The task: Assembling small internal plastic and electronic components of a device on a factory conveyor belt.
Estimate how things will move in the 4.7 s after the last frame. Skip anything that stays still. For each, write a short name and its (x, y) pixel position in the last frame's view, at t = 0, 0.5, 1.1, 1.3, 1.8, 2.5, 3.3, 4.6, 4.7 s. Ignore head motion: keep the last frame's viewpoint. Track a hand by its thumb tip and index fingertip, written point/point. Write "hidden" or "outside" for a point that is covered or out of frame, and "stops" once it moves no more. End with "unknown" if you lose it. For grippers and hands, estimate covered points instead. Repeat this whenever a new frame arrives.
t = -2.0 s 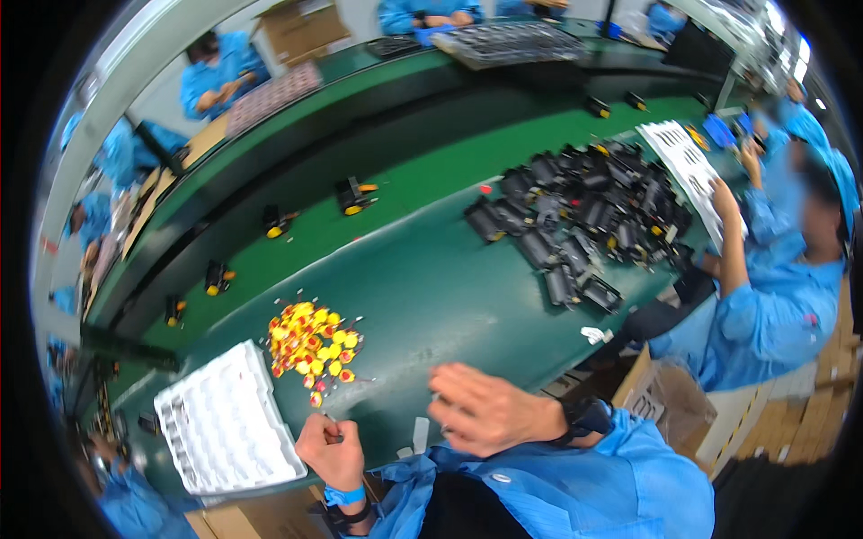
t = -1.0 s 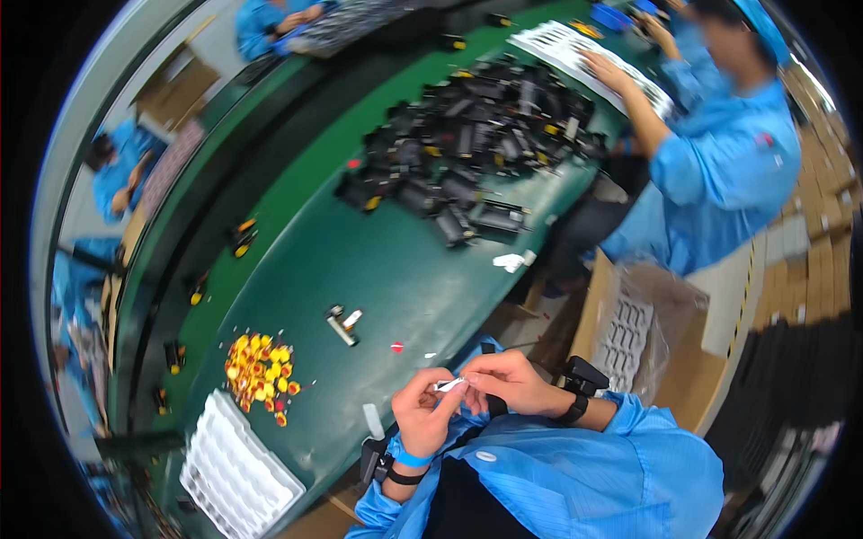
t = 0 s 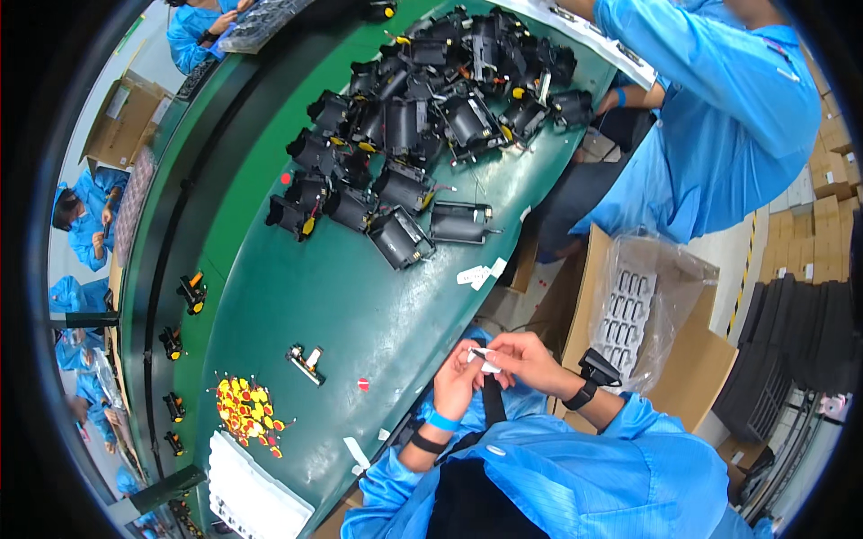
small white paper strip: (485, 361) (457, 347) (440, 338) (427, 338) hidden hidden hidden hidden hidden
metal print-head module with ribbon cable: (306, 365) (306, 365) (306, 365) (306, 365) (306, 365) (306, 365) (306, 365) (292, 350) (292, 366)
left hand: (481, 355)/(482, 351) (445, 339)/(442, 338) (430, 328)/(429, 330) (415, 332)/(414, 332) (437, 323)/(438, 324) (465, 466)/(470, 454) (337, 420)/(334, 417) (305, 376)/(306, 360) (301, 374)/(304, 360)
right hand: (489, 354)/(485, 362) (475, 348)/(470, 344) (465, 192)/(464, 197) (420, 274)/(418, 268) (464, 271)/(461, 265) (486, 398)/(473, 394) (334, 373)/(290, 363) (303, 373)/(260, 339) (312, 387)/(262, 362)

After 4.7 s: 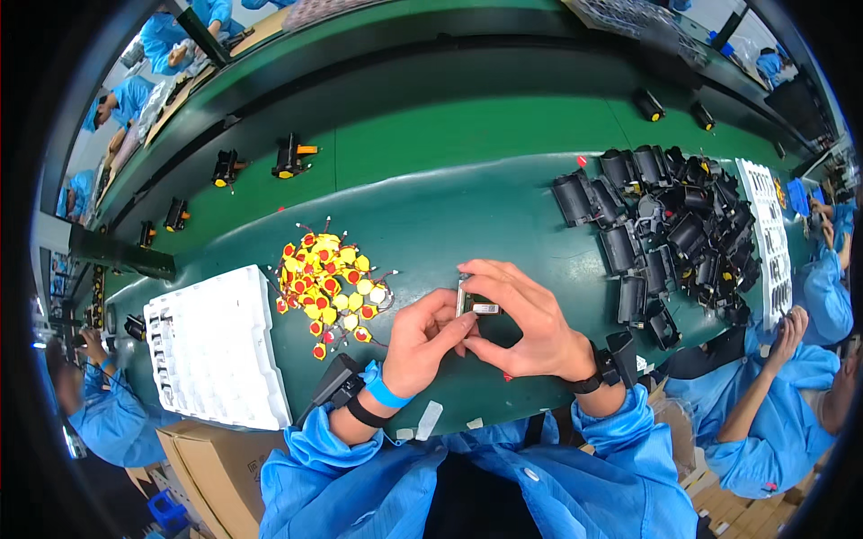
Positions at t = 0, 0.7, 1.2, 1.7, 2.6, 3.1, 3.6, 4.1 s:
metal print-head module with ribbon cable: (465, 302) (463, 357) (433, 303) (477, 276) (515, 322) (612, 356) (606, 406) (580, 383)
black plastic housing with yellow disc: (573, 199) (573, 199) (573, 199) (573, 199) (573, 199) (573, 199) (582, 317) (530, 394)
left hand: (467, 316)/(475, 304) (464, 354)/(468, 340) (433, 302)/(436, 289) (472, 283)/(486, 262) (517, 335)/(533, 309) (561, 237)/(534, 188) (556, 337)/(579, 273) (509, 412)/(540, 349)
right hand: (472, 338)/(469, 282) (488, 393)/(451, 348) (479, 320)/(486, 280) (480, 306)/(493, 249) (525, 366)/(525, 308) (601, 392)/(629, 330) (597, 441)/(638, 369) (563, 428)/(611, 347)

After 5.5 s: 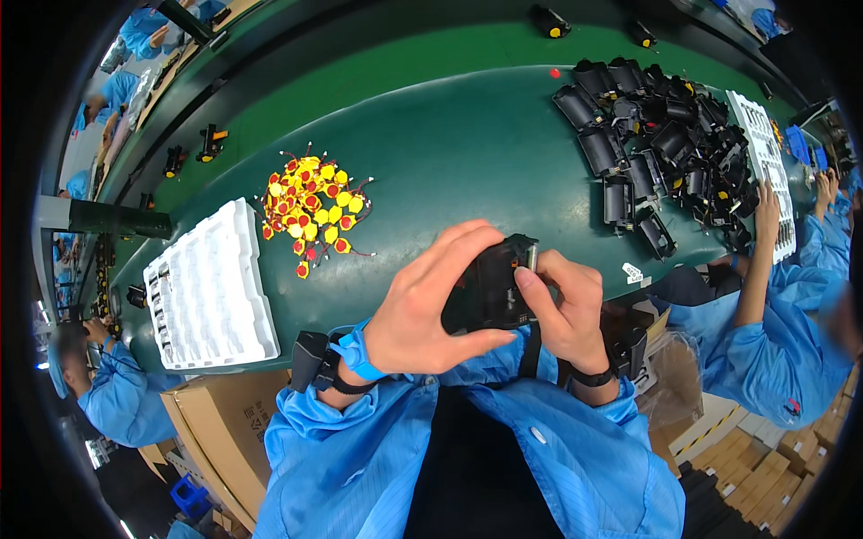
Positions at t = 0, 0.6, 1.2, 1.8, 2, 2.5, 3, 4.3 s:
metal print-head module with ribbon cable: (530, 267) (516, 278) (459, 262) hidden hidden hidden hidden hidden
black plastic housing with yellow disc: (495, 286) (487, 286) (440, 270) (411, 58) (395, 57) (155, 192) stops
left hand: (507, 324)/(501, 237) (488, 282)/(494, 249) (445, 277)/(435, 225) (394, 285)/(394, 275) (390, 286)/(392, 278) (361, 322)/(364, 319) (397, 316)/(384, 315) (389, 313)/(387, 318)
right hand: (519, 276)/(526, 280) (510, 286)/(510, 275) (462, 269)/(480, 279) (413, 47)/(424, 41) (399, 39)/(418, 40) (473, 278)/(485, 281) (476, 304)/(485, 296) (606, 221)/(610, 192)

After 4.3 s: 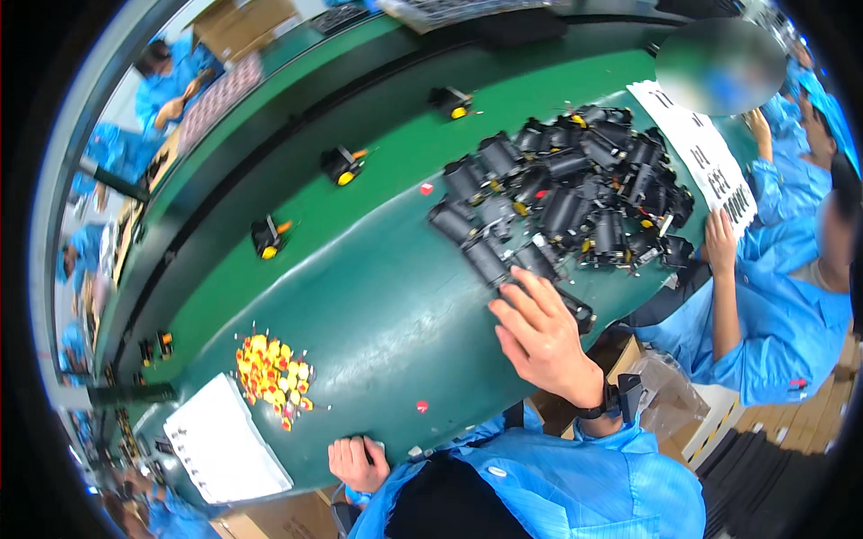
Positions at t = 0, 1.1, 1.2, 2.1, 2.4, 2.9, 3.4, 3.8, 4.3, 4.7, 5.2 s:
metal print-head module with ribbon cable: hidden hidden hidden (190, 413) (169, 416) (342, 451) (372, 430) (372, 415) (449, 370) (471, 371) (473, 373)
black plastic housing with yellow disc: (453, 220) (453, 220) (453, 220) (453, 220) (453, 220) (453, 220) (453, 220) (453, 220) (453, 220) (453, 217) (391, 247)
left hand: (361, 441)/(360, 446) (198, 419)/(194, 410) (197, 419)/(194, 412) (194, 420)/(190, 411) (174, 425)/(171, 420) (343, 461)/(339, 449) (374, 440)/(366, 428) (376, 432)/(366, 426) (386, 405)/(374, 373) (472, 224)/(427, 183) (364, 241)/(362, 241)
right hand: (507, 327)/(498, 305) (421, 356)/(412, 351) (420, 358)/(411, 353) (421, 356)/(414, 351) (426, 358)/(418, 353) (373, 481)/(327, 416) (391, 461)/(362, 399) (383, 425)/(369, 386) (456, 395)/(459, 343) (478, 389)/(480, 349) (479, 390)/(478, 351)

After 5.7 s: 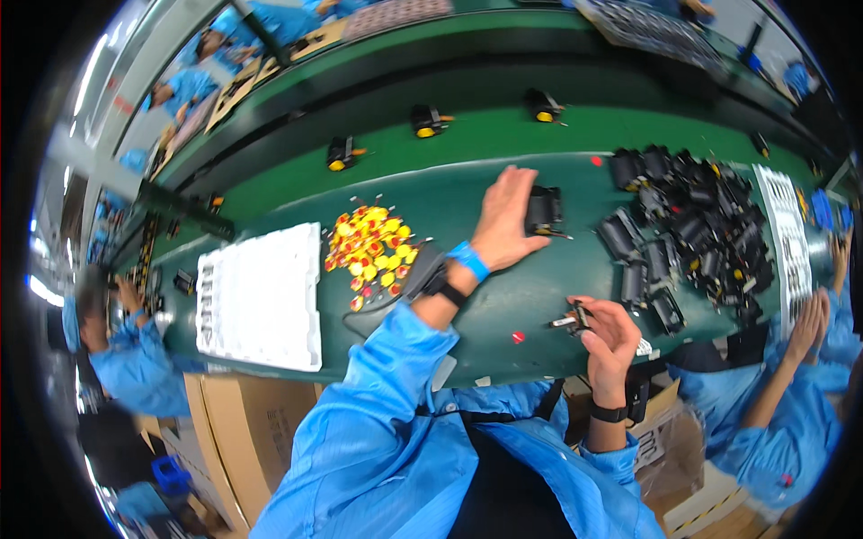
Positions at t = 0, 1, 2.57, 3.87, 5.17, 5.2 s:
metal print-head module with ribbon cable: (578, 318) (517, 310) (517, 310) hidden hidden hidden
black plastic housing with yellow disc: (543, 210) (491, 306) (495, 305) (450, 312) (438, 194) (438, 194)
left hand: (544, 241)/(535, 174) (486, 326)/(497, 276) (492, 315)/(496, 279) (463, 310)/(457, 286) (205, 309)/(201, 301) (197, 308)/(192, 297)
right hand: (580, 334)/(590, 305) (523, 338)/(518, 296) (522, 305)/(525, 314) (464, 327)/(477, 327) (517, 277)/(522, 277) (517, 281)/(522, 281)

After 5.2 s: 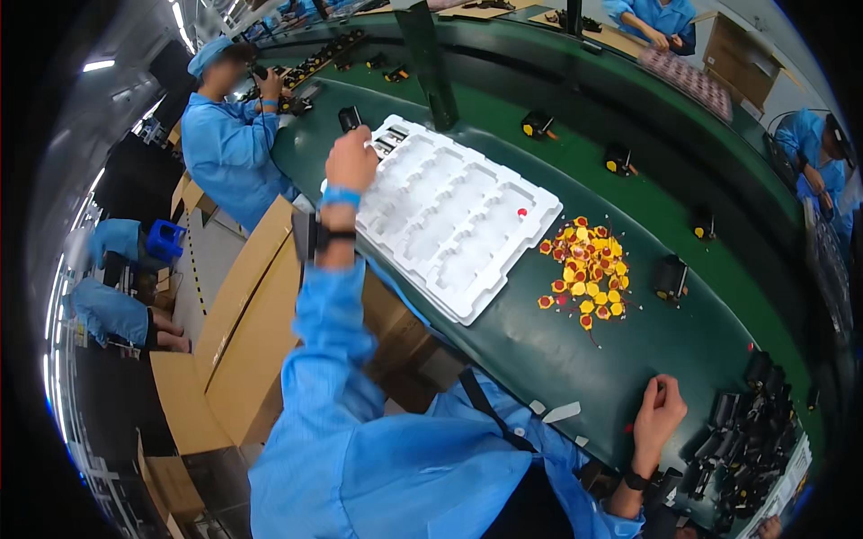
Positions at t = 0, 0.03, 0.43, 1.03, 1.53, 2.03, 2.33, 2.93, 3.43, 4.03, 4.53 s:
metal print-head module with ribbon cable: (396, 131) (396, 131) (402, 130) (413, 128) (424, 126) (539, 334) (599, 424) (625, 402) (629, 406) (618, 401) (656, 444)
small white paper strip: hidden hidden hidden hidden hidden (538, 345) (605, 429) (633, 407) (634, 414) (619, 393) (607, 378)
left hand: (384, 157)/(386, 147) (370, 147)/(373, 134) (396, 142)/(421, 127) (391, 138)/(400, 129) (403, 132)/(417, 107) (509, 338)/(541, 322) (589, 422)/(616, 413) (629, 402)/(654, 342) (632, 424)/(627, 411) (623, 407)/(615, 403) (608, 392)/(597, 383)
right hand: (656, 380)/(657, 383) (654, 383)/(655, 386) (659, 389)/(658, 392) (653, 391)/(654, 393) (570, 366)/(578, 341) (558, 365)/(561, 336) (574, 445)/(621, 394) (602, 427)/(649, 378) (615, 428)/(647, 388) (607, 422)/(628, 378) (637, 454)/(683, 427)

